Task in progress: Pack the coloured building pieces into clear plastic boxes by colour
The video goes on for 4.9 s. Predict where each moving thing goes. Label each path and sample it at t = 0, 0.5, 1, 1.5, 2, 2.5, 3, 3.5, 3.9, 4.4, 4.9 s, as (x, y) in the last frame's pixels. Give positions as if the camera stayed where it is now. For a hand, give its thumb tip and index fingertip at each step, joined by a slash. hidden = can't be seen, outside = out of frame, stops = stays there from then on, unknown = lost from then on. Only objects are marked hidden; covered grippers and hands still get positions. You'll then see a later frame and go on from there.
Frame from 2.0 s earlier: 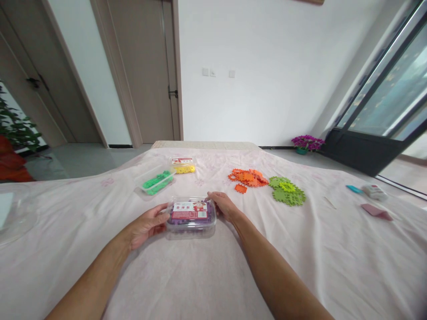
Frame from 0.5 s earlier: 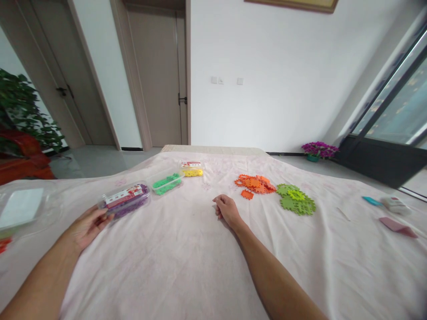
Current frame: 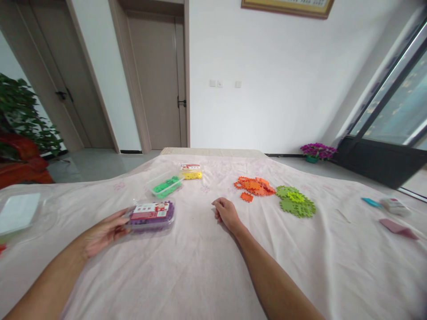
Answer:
clear box of purple pieces: (151, 216) (186, 204) (186, 204) (186, 204) (191, 200) (186, 199) stops
clear box of green pieces: (165, 187) (165, 187) (167, 187) (182, 184) stops
clear plastic box base: (21, 219) (21, 219) (21, 219) (21, 219) (21, 219) (21, 219) (3, 224) (61, 235) (139, 264) (204, 249) (204, 240)
clear lid with white-backed label: (18, 213) (18, 213) (18, 213) (18, 213) (18, 213) (18, 213) (6, 213) (73, 214) (150, 237) (215, 231) (229, 195)
left hand: (131, 220)/(134, 209) (161, 197)/(158, 195) (159, 189)/(158, 181) (176, 184)/(172, 177) (186, 209)/(192, 191) (133, 204)/(127, 195) (69, 221)/(68, 218) (102, 220)/(112, 212) (165, 268)/(182, 258) (221, 277)/(222, 276) (222, 259)/(227, 261)
right hand: (216, 204)/(213, 205) (216, 203)/(214, 204) (215, 204)/(213, 205) (213, 205)/(212, 207) (214, 207)/(211, 208) (213, 206)/(211, 206) (213, 206)/(211, 206) (214, 206)/(211, 207) (215, 204)/(213, 205) (227, 197)/(216, 197) (243, 191)/(242, 186)

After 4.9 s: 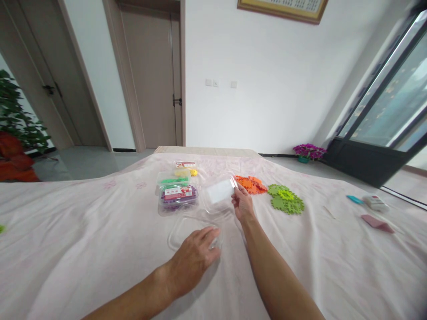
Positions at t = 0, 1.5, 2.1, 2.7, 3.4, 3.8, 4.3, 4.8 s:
clear plastic box base: (191, 236) (199, 231) (199, 229) (196, 231) (196, 231) (195, 234) (197, 234) (192, 237)
clear lid with white-backed label: (220, 192) (263, 169) (249, 178) (245, 184) (239, 181) (235, 191) (247, 180) (226, 191)
pile of orange building pieces: (252, 185) (252, 185) (245, 186) (243, 202) (242, 201) (243, 207) (247, 219) (247, 219)
left hand: (212, 256)/(218, 257) (182, 214)/(184, 209) (182, 213)/(183, 210) (183, 213)/(183, 211) (183, 213)/(184, 211) (182, 214)/(183, 211) (183, 218)/(182, 205) (177, 215)/(176, 208)
right hand: (235, 189)/(235, 185) (268, 175)/(265, 171) (260, 182)/(253, 179) (261, 189)/(250, 188) (252, 183)/(245, 183) (257, 194)/(247, 195) (250, 185)/(251, 179) (234, 194)/(234, 188)

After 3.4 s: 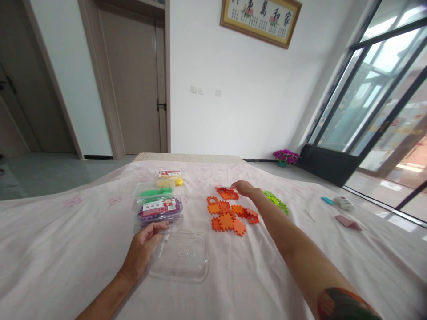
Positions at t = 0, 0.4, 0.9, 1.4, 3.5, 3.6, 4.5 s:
clear lid with white-backed label: (227, 188) (223, 199) (234, 187) (213, 200) (202, 206) stops
pile of orange building pieces: (230, 212) (234, 223) (236, 234) stops
dark orange toothed piece: hidden hidden hidden hidden (208, 221) (208, 219) (190, 253)
left hand: (165, 232)/(167, 229) (164, 233)/(166, 229) (165, 239)/(165, 221) (158, 235)/(157, 225) (161, 232)/(162, 227) stops
right hand: (239, 190)/(232, 190) (245, 202)/(235, 204) (238, 194)/(238, 186) (222, 204)/(222, 197) (208, 227)/(207, 228) (210, 219)/(209, 221) (231, 228)/(226, 221)

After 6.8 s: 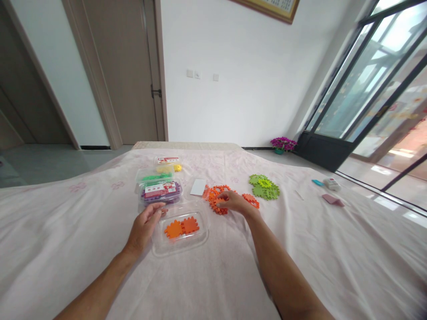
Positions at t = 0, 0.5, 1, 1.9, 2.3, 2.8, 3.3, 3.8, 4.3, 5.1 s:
small stack of orange toothed pieces: (218, 204) (216, 203) (215, 202) (215, 193) (210, 191) (188, 217) (173, 230) stops
small stack of orange toothed pieces: hidden hidden hidden hidden hidden (221, 202) (221, 202) (218, 204) (221, 203) (208, 196)

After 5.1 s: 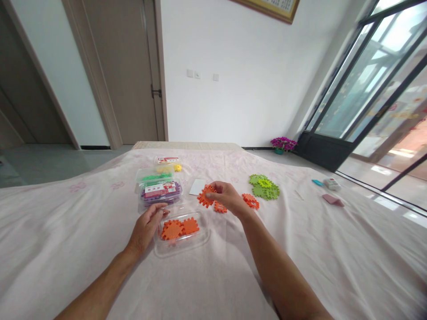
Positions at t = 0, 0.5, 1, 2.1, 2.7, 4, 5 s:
small stack of orange toothed pieces: (207, 196) (194, 222) stops
right hand: (206, 195)/(206, 195) (199, 212)/(193, 209) (213, 199)/(206, 195) (221, 217)/(222, 206) (221, 218)/(222, 208) (216, 216)/(219, 207) (222, 210)/(222, 206)

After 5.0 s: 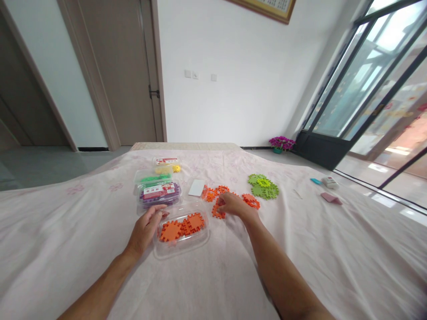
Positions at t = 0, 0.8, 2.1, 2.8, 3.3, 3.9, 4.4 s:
small stack of orange toothed pieces: (218, 211) (218, 211) (220, 209) (216, 213) (216, 214) (216, 211) (214, 199)
right hand: (221, 210)/(221, 206) (224, 209)/(222, 207) (221, 211)/(223, 200) (216, 209)/(215, 208) (217, 210)/(215, 209) (218, 212)/(217, 208) (216, 201)/(215, 200)

